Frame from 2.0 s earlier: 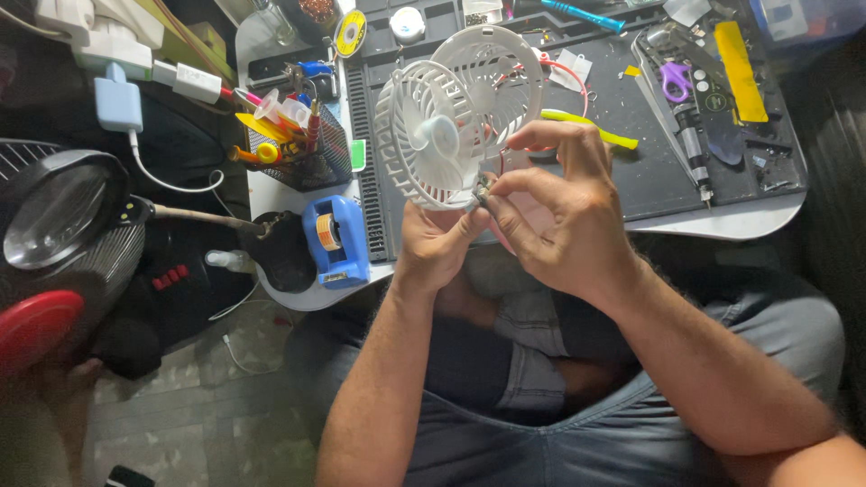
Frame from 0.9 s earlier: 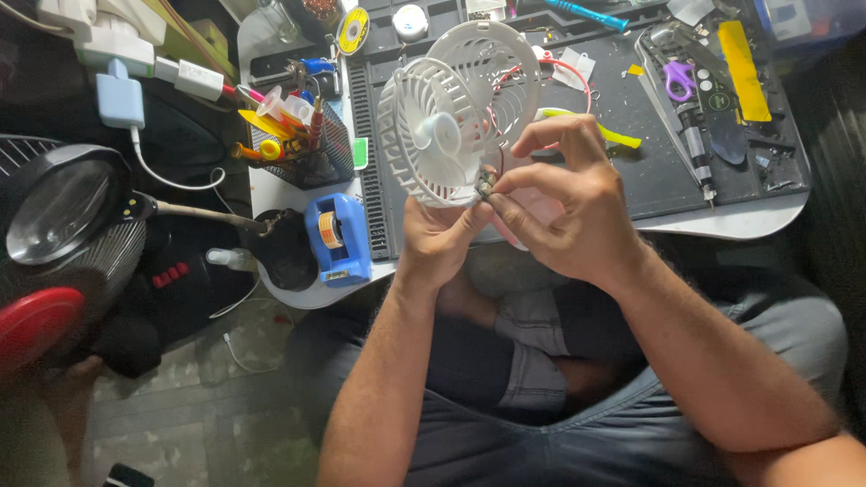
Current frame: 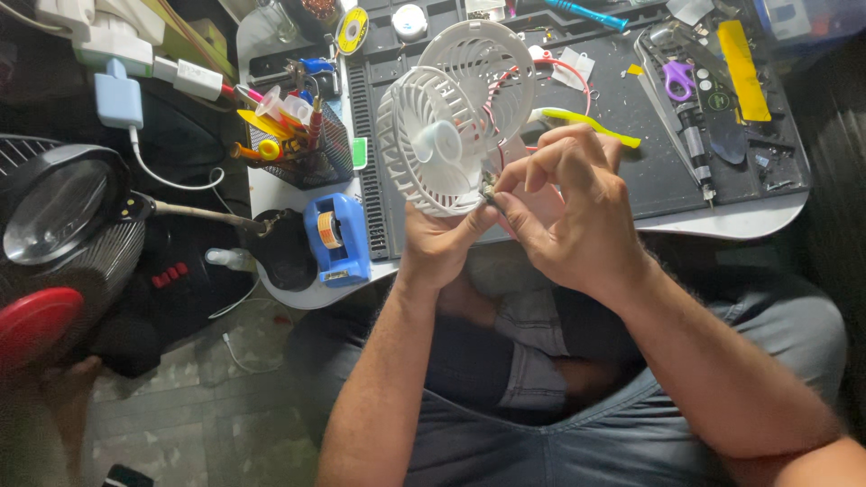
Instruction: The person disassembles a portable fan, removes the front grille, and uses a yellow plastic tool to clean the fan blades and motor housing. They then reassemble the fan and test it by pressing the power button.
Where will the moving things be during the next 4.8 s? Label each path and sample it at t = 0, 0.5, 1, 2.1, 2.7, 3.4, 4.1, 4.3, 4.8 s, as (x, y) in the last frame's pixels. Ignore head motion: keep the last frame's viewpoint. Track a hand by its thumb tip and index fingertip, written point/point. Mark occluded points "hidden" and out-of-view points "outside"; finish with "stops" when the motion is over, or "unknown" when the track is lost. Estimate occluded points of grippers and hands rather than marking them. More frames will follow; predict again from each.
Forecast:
white portable fan body with blades and blue battery: (448, 160) (451, 157) (446, 151) (431, 132) (455, 140) (453, 150) (460, 152) stops
white fan cover with spiral grille and handle: (489, 78) (493, 81) (495, 81) (515, 87) stops
left hand: (494, 206)/(478, 148) (497, 203)/(474, 141) (492, 201)/(479, 146) (434, 172)/(433, 128) (483, 199)/(464, 133) (491, 204)/(461, 132) (493, 204)/(464, 135) (493, 205)/(467, 138) (498, 206)/(474, 142)
right hand: (497, 198)/(540, 189) (496, 195)/(510, 190) (490, 200)/(512, 191) (531, 164)/(537, 147) (519, 174)/(514, 160) (503, 181)/(500, 183) (500, 193)/(495, 194) stops

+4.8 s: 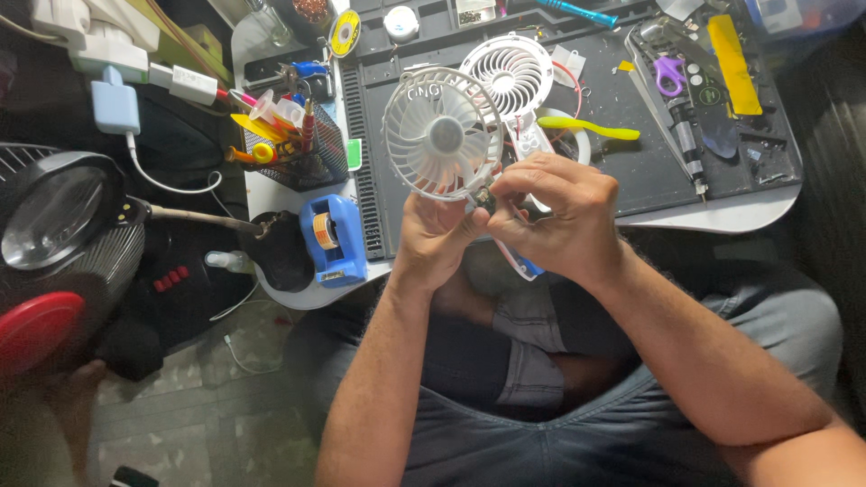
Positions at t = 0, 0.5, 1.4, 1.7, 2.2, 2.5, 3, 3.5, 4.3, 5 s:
left hand: (494, 207)/(469, 143) (492, 207)/(470, 141) (491, 209)/(461, 137) (493, 206)/(459, 134) (502, 212)/(478, 140) (502, 214)/(483, 152) (500, 215)/(484, 157) (506, 212)/(484, 152) (496, 208)/(489, 144) (474, 201)/(466, 138)
right hand: (498, 188)/(490, 199) (501, 194)/(491, 201) (497, 190)/(500, 170) (500, 193)/(499, 172) (515, 201)/(495, 161) (517, 203)/(495, 161) (518, 202)/(496, 160) (518, 205)/(498, 163) (520, 202)/(496, 164) (528, 204)/(497, 197)

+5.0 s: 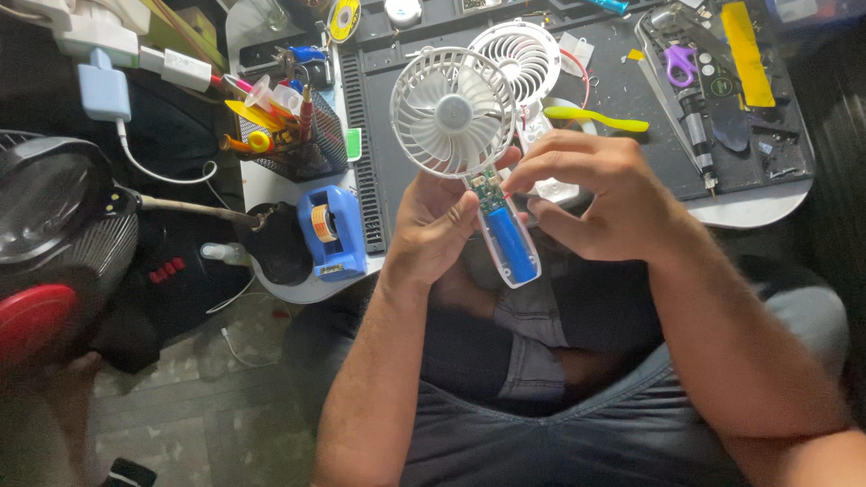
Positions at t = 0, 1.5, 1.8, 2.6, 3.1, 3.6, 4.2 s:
white portable fan body with blades and blue battery: (464, 135) (449, 148) (456, 153) (452, 160) (452, 162) (439, 140) (443, 122)
left hand: (478, 194)/(470, 128) (492, 199)/(461, 124) (502, 210)/(462, 135) (515, 217)/(488, 145) (521, 218)/(493, 145) (493, 194)/(448, 122) (488, 190)/(492, 169)
right hand: (533, 197)/(502, 190) (510, 217)/(513, 177) (511, 202)/(508, 176) (507, 197)/(499, 172) (508, 201)/(500, 168) (499, 214)/(482, 152) (480, 210)/(490, 152)

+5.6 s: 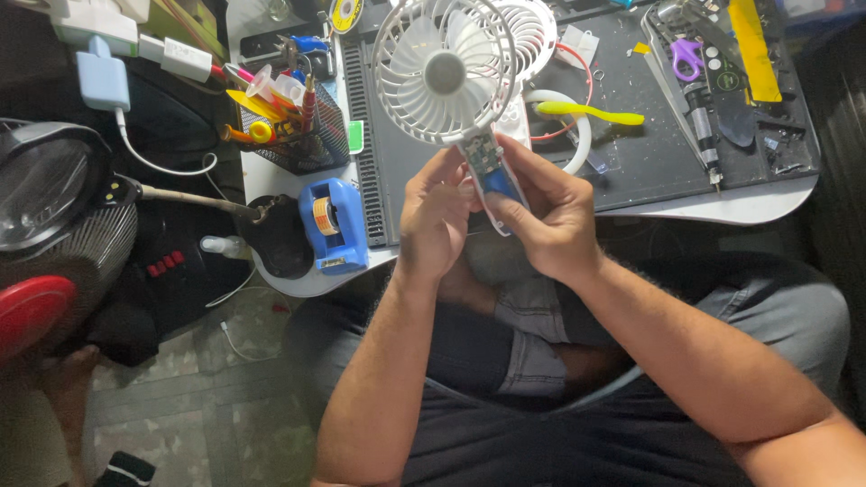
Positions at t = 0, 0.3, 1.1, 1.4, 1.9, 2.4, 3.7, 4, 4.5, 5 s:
white portable fan body with blades and blue battery: (456, 99) (458, 110) (476, 106) (475, 104) (428, 86) (420, 81) (428, 87) (426, 83) (437, 84) (438, 85)
left hand: (471, 190)/(480, 132) (479, 210)/(472, 144) (503, 203)/(495, 145) (502, 202)/(494, 143) (478, 168)/(451, 109) (476, 174)/(434, 112) (459, 173)/(447, 116) (464, 176)/(449, 115) (473, 175)/(457, 113) (479, 179)/(460, 118)
right hand: (488, 200)/(496, 136) (494, 206)/(505, 121) (513, 182)/(505, 142) (504, 184)/(501, 141) (509, 188)/(499, 129) (516, 197)/(514, 145) (518, 195)/(515, 166) (510, 204)/(510, 175) (505, 213)/(511, 188) (510, 208)/(518, 178)

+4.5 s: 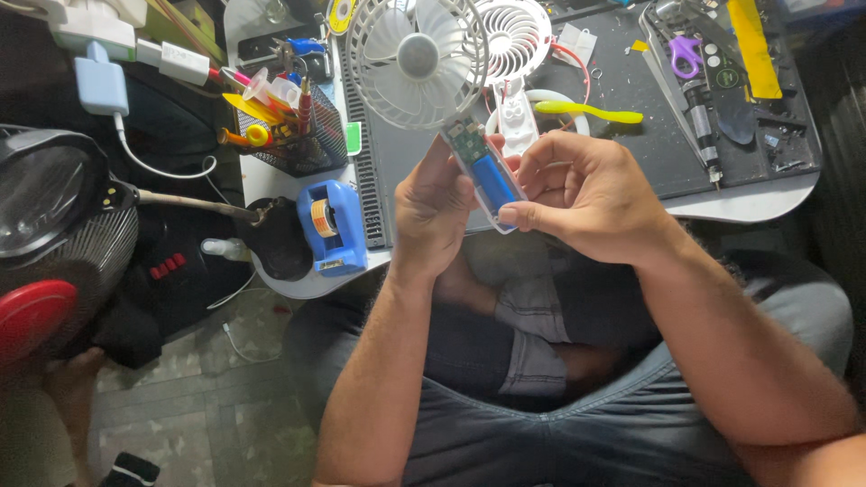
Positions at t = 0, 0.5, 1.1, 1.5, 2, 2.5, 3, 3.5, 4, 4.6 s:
white portable fan body with blades and blue battery: (433, 84) (433, 85) (449, 100) (515, 120) (508, 127) (506, 126) (505, 124) (476, 132) stops
left hand: (469, 174)/(453, 112) (476, 179)/(456, 118) (492, 189)/(481, 129) (507, 202)/(510, 158) (508, 201)/(512, 162) (506, 201)/(513, 166) (509, 203)/(516, 169) (515, 197)/(520, 176) (510, 205)/(519, 171) (508, 207)/(517, 180)
right hand: (502, 213)/(508, 187) (507, 208)/(515, 177) (493, 217)/(483, 196) (501, 227)/(503, 215) (492, 228)/(500, 224) (491, 226)/(495, 223) (496, 230)/(497, 220) (502, 246)/(493, 224) stops

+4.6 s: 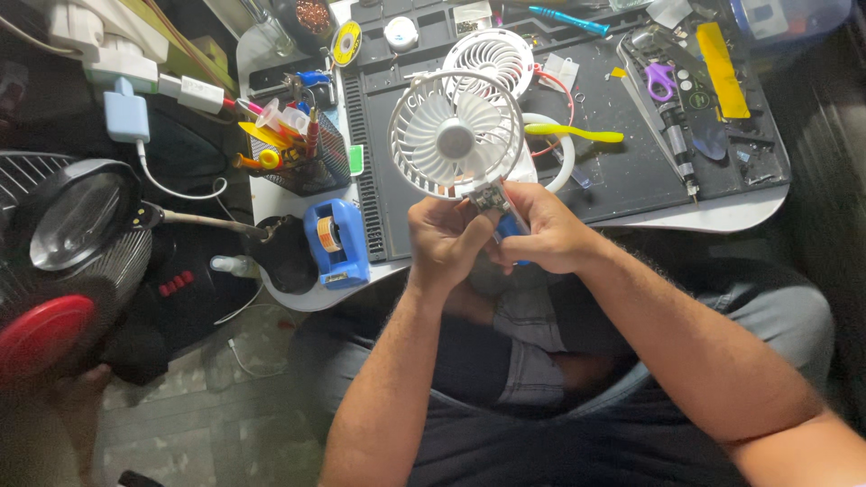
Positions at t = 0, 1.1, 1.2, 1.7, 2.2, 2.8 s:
left hand: (498, 223)/(505, 198) (501, 220)/(505, 210) (500, 223)/(507, 212) (507, 222)/(511, 220) (508, 217)/(508, 221) (500, 219)/(501, 228)

